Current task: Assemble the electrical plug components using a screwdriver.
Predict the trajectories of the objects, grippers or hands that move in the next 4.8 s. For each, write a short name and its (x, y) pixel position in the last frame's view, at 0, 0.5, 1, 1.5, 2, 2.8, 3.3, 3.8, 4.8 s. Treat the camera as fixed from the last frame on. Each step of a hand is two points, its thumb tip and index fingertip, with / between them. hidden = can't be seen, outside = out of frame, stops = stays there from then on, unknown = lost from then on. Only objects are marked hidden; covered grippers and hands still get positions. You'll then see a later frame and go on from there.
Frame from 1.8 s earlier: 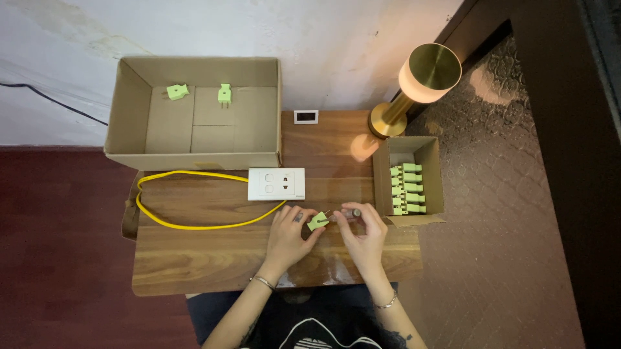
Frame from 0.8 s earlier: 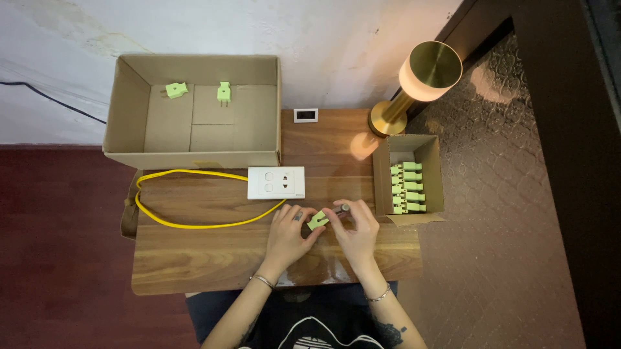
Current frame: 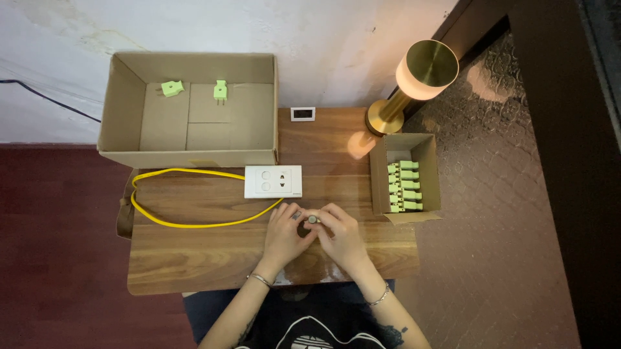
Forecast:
clear-handled screwdriver: (312, 220) (328, 216) (328, 214) (327, 217) stops
right hand: (310, 222)/(306, 219) (321, 221)/(324, 202) (329, 214)/(320, 206) (320, 224)/(324, 203) (326, 214)/(317, 209) (324, 219)/(320, 212) (323, 221)/(329, 200) (327, 217)/(318, 209) (323, 218)/(316, 209)

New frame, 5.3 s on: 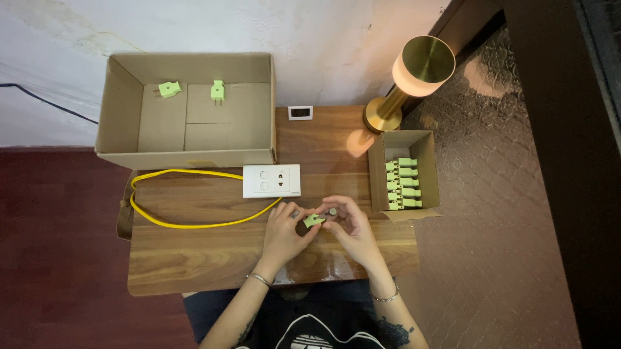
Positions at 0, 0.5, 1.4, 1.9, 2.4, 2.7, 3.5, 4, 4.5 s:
clear-handled screwdriver: (326, 214) (326, 215) (323, 216) (334, 214) (355, 203) stops
right hand: (322, 222)/(323, 197) (323, 216)/(323, 209) (319, 218)/(321, 211) (341, 216)/(337, 209) (354, 222)/(363, 224) (354, 224)/(362, 223) (354, 226)/(352, 221) (326, 237)/(323, 220) (320, 238)/(317, 220)

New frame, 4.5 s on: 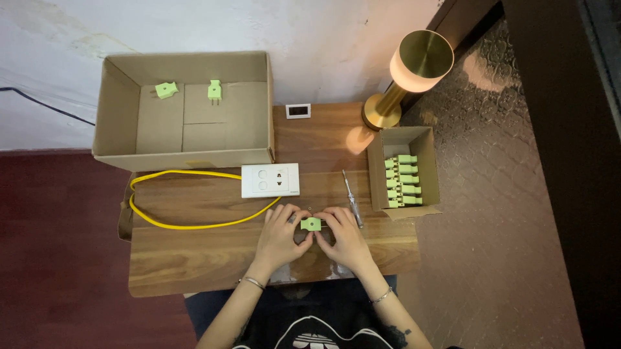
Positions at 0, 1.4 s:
right hand: (318, 235)/(314, 217) (327, 227)/(330, 211)

